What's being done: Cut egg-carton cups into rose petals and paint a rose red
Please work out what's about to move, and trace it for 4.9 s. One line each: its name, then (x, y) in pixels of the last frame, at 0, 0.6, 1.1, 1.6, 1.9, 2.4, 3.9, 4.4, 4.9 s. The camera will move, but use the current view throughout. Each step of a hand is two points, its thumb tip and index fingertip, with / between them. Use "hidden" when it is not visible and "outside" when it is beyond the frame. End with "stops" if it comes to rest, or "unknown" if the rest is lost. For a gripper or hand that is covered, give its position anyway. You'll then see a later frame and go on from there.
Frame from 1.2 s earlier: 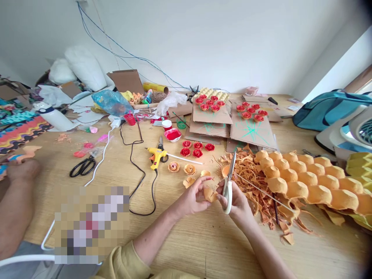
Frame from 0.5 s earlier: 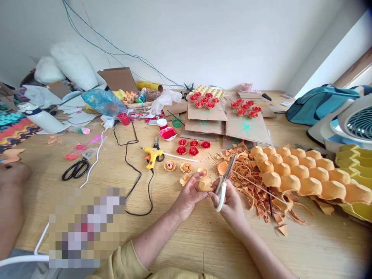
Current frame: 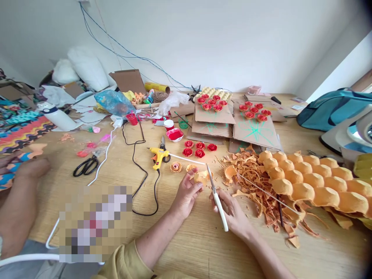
white-handled scissors: (216, 198) (214, 201) (214, 200) (215, 201) (215, 201) (216, 201) (240, 185) (237, 184) (231, 228)
orange egg-carton petal cup: (201, 177) (199, 179) (200, 180) (201, 180) (201, 180) (199, 179) (218, 198) (191, 186) (192, 186)
left hand: (204, 183)/(197, 170) (204, 183)/(197, 169) (208, 186)/(199, 171) (209, 188)/(201, 173) (208, 188)/(201, 172) (205, 186)/(197, 170) (216, 198)/(217, 188) (180, 189)/(183, 188) (186, 197)/(187, 186)
right hand: (211, 205)/(216, 206) (208, 208)/(212, 210) (209, 208)/(211, 208) (212, 207)/(214, 210) (212, 208)/(216, 212) (212, 207)/(215, 211) (224, 197)/(226, 190) (233, 190)/(232, 193) (231, 236)/(237, 241)

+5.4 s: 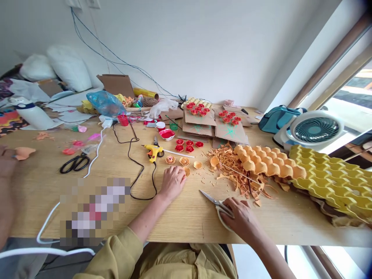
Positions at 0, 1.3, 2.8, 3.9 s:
white-handled scissors: (219, 205) (246, 196) stops
thin wooden stick: (242, 175) (227, 178) (202, 187) (219, 173)
left hand: (185, 178)/(185, 177) (169, 170)/(175, 171) (176, 179)/(178, 179) (189, 180)/(190, 182)
right hand: (221, 211)/(224, 212) (241, 192)/(239, 196) (212, 202)/(211, 206) (223, 180)/(224, 181)

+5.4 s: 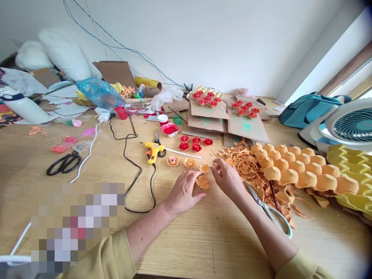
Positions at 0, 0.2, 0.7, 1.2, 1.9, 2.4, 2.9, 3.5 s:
small orange egg-carton cup: (204, 168) (203, 168) (205, 180) (204, 180) hidden hidden (208, 163) (208, 163)
red paint dish: (170, 130) (170, 130) (170, 130) (170, 130) (170, 130) (164, 128) (165, 122) (202, 160)
left hand: (205, 194)/(204, 174) (200, 186)/(202, 179) (198, 188)/(202, 178) (193, 187)/(201, 175) (190, 182)/(196, 175) (191, 184)/(197, 178) (188, 182)/(194, 172) (180, 170)/(181, 162)
right hand: (212, 168)/(212, 164) (208, 164)/(207, 165) (209, 175)/(208, 178) (207, 177)/(206, 173) (195, 152)/(193, 155) (158, 136)/(168, 122) (160, 130)/(168, 114) (199, 173)/(195, 142)

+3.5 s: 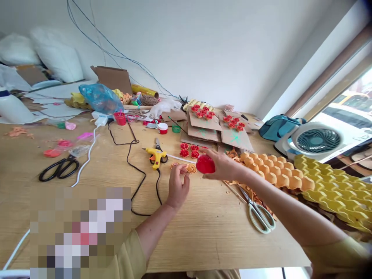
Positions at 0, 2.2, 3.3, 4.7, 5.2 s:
red paint dish: (205, 164) (207, 184) stops
dark-handled paintbrush: hidden (271, 219) (269, 200) (234, 174) (242, 173)
left hand: (186, 174)/(187, 167) (200, 177)/(200, 175) (230, 184)/(226, 187) (191, 174)/(195, 169) (190, 166)/(197, 159)
right hand: (204, 176)/(199, 149) (279, 246)/(276, 240) (258, 190)/(249, 182) (229, 171)/(226, 167) (238, 167)/(235, 165)

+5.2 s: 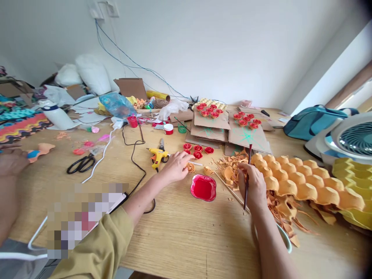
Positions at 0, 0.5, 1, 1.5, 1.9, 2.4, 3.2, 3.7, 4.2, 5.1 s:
dark-handled paintbrush: (247, 178) (257, 179) (250, 177) (224, 184) (218, 187) (218, 185) (235, 184) (234, 190) (197, 200) (222, 207)
left hand: (188, 167)/(196, 160) (226, 168)/(229, 166) (216, 158)/(219, 155) (197, 203)/(201, 173) (199, 200)/(202, 173) (202, 196)/(202, 171) (187, 175)/(190, 175) (180, 177)/(185, 171) unknown
right hand: (241, 172)/(238, 168) (251, 170)/(248, 165) (244, 171)/(240, 167) (220, 178)/(216, 178) (215, 180)/(211, 181) (214, 180)/(211, 181) (229, 175)/(228, 166) (229, 178)/(223, 173) (181, 209)/(181, 188) (215, 192)/(209, 182)

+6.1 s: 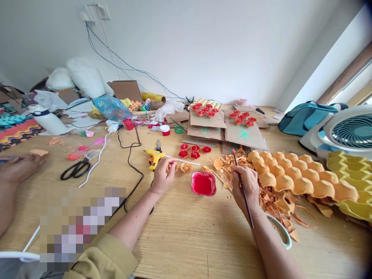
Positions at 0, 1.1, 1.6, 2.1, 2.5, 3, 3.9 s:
dark-handled paintbrush: (243, 188) (257, 203) (254, 193) (260, 193) (254, 180) (234, 175) (230, 171)
orange egg-carton rose: (173, 167) (173, 167) (173, 167) (173, 167) (171, 163) (180, 169) (184, 179)
left hand: (174, 165)/(177, 162) (175, 165)/(177, 162) (175, 167)/(175, 157) (175, 172)/(175, 162) (175, 167)/(172, 154) (184, 174)/(182, 162) (191, 180)/(189, 168)
right hand: (235, 174)/(231, 171) (232, 176)/(228, 174) (236, 176)/(231, 173) (235, 177)/(230, 172) (229, 179)/(223, 178) (222, 183)/(217, 184) (227, 172)/(223, 176)

